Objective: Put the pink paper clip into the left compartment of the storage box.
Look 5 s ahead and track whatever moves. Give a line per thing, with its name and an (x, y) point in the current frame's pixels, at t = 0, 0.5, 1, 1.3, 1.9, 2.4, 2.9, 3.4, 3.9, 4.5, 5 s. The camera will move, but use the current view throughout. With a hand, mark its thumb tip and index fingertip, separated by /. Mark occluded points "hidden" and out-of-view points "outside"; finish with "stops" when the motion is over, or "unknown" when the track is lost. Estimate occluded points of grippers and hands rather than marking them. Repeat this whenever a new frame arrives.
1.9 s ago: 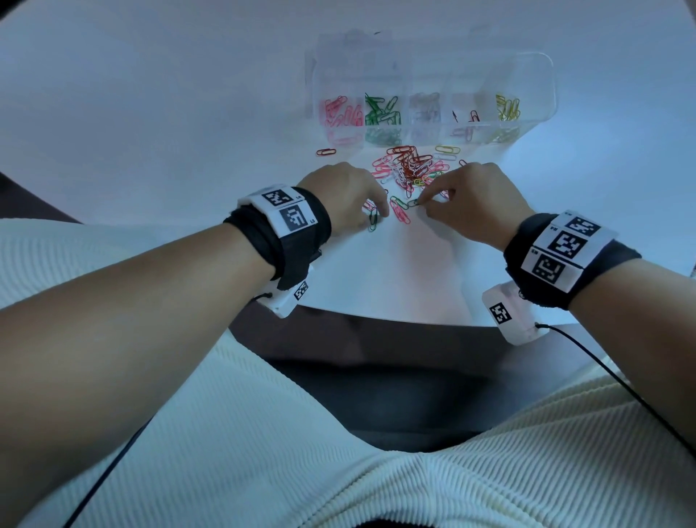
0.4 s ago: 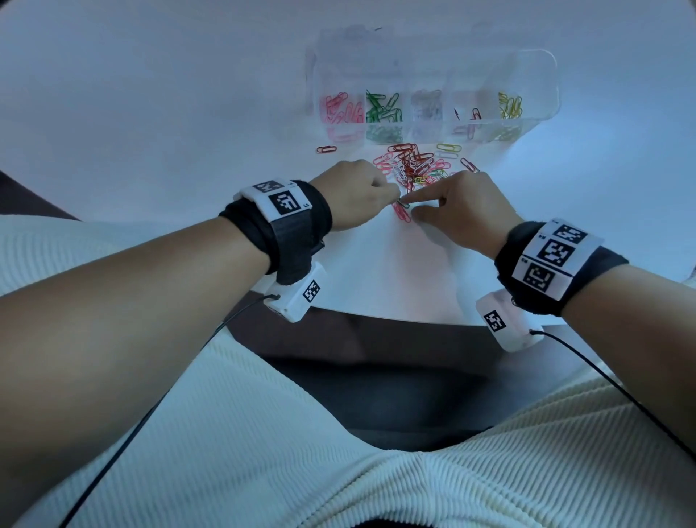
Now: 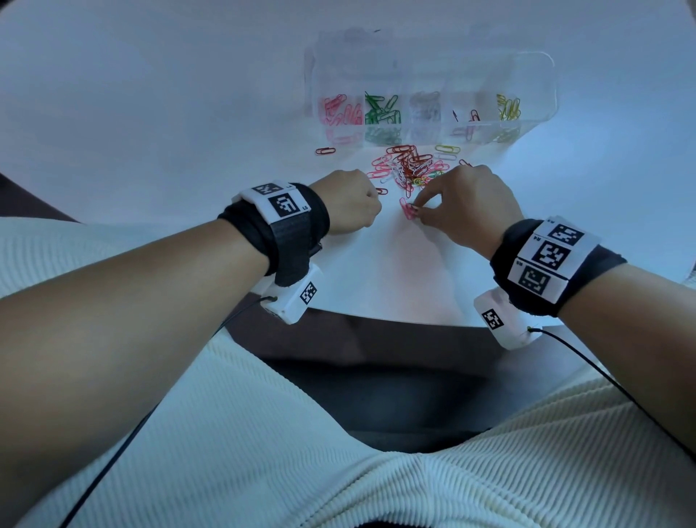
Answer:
pink paper clip: hidden hidden hidden (363, 201) (363, 201) (363, 201) (372, 220) (376, 234) (380, 247) hidden hidden
left hand: (363, 205)/(368, 227) (368, 203)/(375, 225) (372, 192)/(387, 200) (374, 122)/(382, 136) (388, 67)/(393, 79) (336, 180)/(349, 180) (354, 164)/(359, 146) (352, 177)/(355, 177) (352, 181)/(356, 187) (354, 178)/(351, 172) (354, 186)/(351, 184)
right hand: (410, 206)/(416, 203) (415, 209)/(424, 207) (464, 170)/(472, 164) (418, 79)/(423, 79) (453, 13)/(437, 43) (389, 210)/(374, 207) (382, 220)/(379, 227) (385, 227)/(391, 233) (382, 248)/(389, 250) (487, 176)/(469, 183) (483, 174)/(449, 181)

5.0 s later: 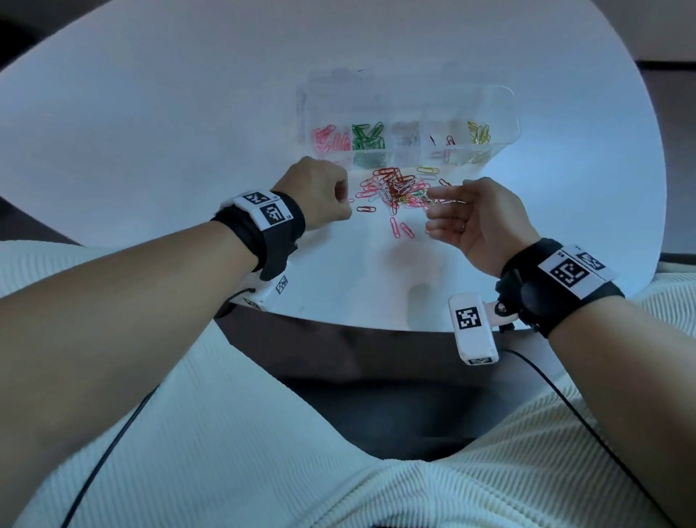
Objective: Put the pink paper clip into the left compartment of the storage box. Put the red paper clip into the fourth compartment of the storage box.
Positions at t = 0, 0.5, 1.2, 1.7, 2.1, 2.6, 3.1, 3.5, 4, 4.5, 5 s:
pink paper clip: (395, 228) (395, 228) (395, 228) (388, 229) (378, 232) (365, 235) hidden hidden hidden hidden hidden
left hand: (345, 204)/(342, 203) (349, 212)/(365, 217) (391, 228)/(400, 212) (377, 225)/(374, 224) (375, 229)/(362, 231) (365, 217)/(369, 205) (367, 240)/(352, 234) (350, 157)/(342, 163) (302, 88)/(310, 105) (333, 105)/(347, 94) (335, 178)/(352, 173)
right hand: (460, 190)/(430, 197) (427, 227)/(434, 229) (420, 237)/(434, 243) (454, 215)/(453, 221) (401, 225)/(407, 226) (440, 209)/(440, 226) (426, 201)/(447, 206) (371, 109)/(382, 122) (320, 44)/(319, 91) (389, 62)/(375, 81) (447, 180)/(440, 187)

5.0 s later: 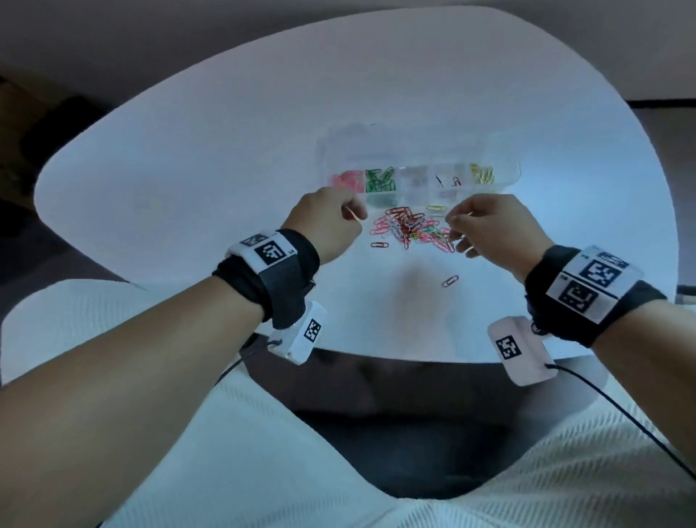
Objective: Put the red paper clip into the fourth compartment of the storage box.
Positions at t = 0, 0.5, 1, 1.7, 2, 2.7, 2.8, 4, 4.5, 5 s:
left hand: (351, 220)/(366, 216) (380, 255)/(384, 253) (370, 274)/(378, 271) (325, 232)/(346, 221) (311, 213)/(320, 208) (351, 236)/(346, 236) (365, 235)/(364, 233) (398, 224)/(391, 232) (471, 110)/(487, 126) (435, 209)/(445, 208)
right hand: (454, 219)/(447, 225) (447, 284)/(448, 268) (448, 281)/(445, 276) (461, 241)/(451, 249) (455, 259)/(452, 257) (454, 256)/(457, 268) (461, 247)/(463, 261) (485, 173)/(481, 165) (523, 125)/(509, 142) (471, 235)/(462, 232)

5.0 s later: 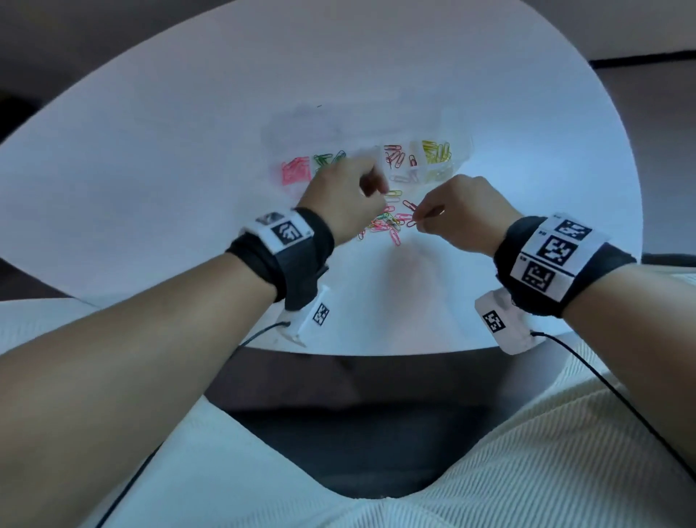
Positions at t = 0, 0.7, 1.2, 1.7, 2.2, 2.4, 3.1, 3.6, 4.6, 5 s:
left hand: (376, 195)/(387, 193) (379, 242)/(382, 229) (385, 248)/(386, 251) (358, 232)/(372, 231) (369, 239)/(373, 242) (375, 231)/(376, 227) (379, 224)/(369, 228) (359, 224)/(346, 225) (284, 161)/(305, 149) (260, 146)/(270, 145)
right hand: (421, 219)/(413, 217) (416, 231)/(421, 224) (406, 222)/(400, 214) (417, 212)/(415, 215) (406, 201)/(392, 209) (411, 215)/(391, 214) (405, 219)/(410, 220) (426, 187)/(444, 183) (324, 199)/(320, 205) (275, 103)/(282, 137)

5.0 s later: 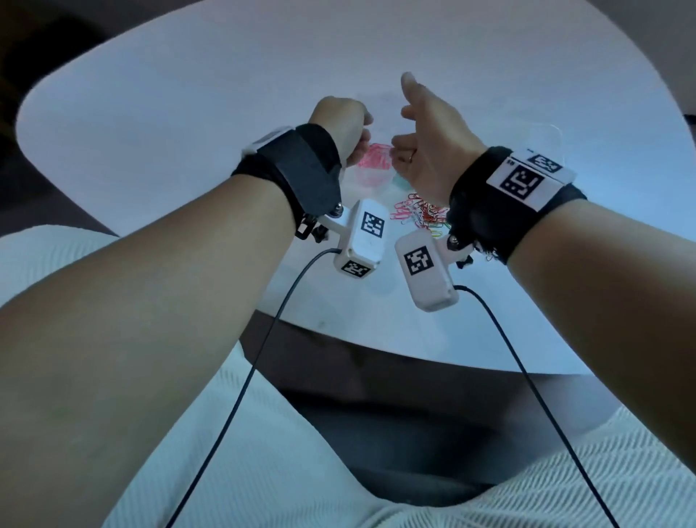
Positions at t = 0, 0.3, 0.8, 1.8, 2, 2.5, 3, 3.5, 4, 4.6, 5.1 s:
yellow paper clip: (462, 241) (462, 241) (462, 243) (462, 248) (465, 247) (473, 245) (495, 254) stops
left hand: (359, 123)/(369, 124) (386, 109)/(390, 119) (332, 160)/(351, 165) (343, 226)/(350, 224) (375, 219)/(380, 231) (405, 230)/(417, 216) (406, 226)/(404, 213) (401, 223)/(393, 227) (406, 177)/(394, 201) (394, 190)/(398, 193) (397, 202)/(405, 217)
right hand: (395, 82)/(384, 118) (452, 86)/(441, 106) (464, 228)/(461, 235) (469, 237)/(461, 235) (466, 247)/(459, 241) (478, 234)/(475, 231) (489, 234)/(478, 229) (468, 246)/(471, 252) (468, 249)/(481, 262) (406, 247)/(400, 241) (413, 250)/(422, 253)

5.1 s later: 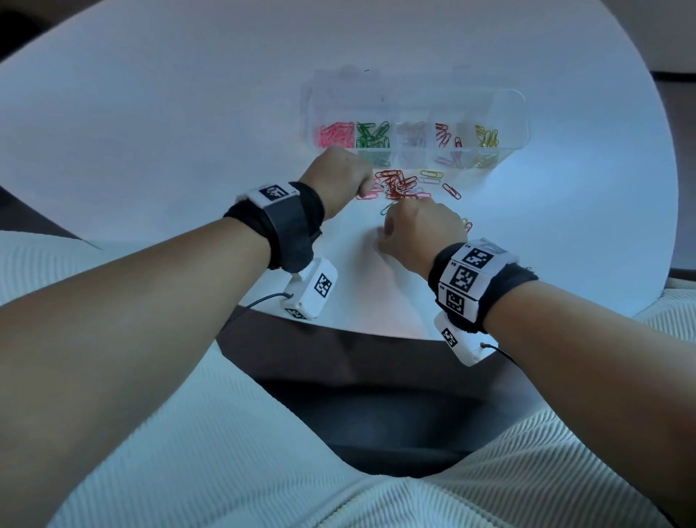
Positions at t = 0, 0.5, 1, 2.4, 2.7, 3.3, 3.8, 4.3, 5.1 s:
pink paper clip: hidden hidden (365, 204) hidden (322, 213) (322, 213) hidden hidden (323, 211)
left hand: (359, 180)/(367, 195) (375, 194)/(370, 192) (371, 193)/(366, 181) (367, 162)/(395, 169) (354, 131)/(355, 138) (408, 77)/(416, 87) (415, 114)/(439, 111) (342, 208)/(349, 196) (322, 212)/(322, 205)
right hand: (382, 229)/(392, 231) (385, 231)/(398, 232) (390, 233)/(401, 238) (426, 151)/(419, 161) (419, 125)/(428, 144) (442, 34)/(430, 69) (476, 119)/(459, 122) (445, 244)/(440, 251) (378, 236)/(376, 232)

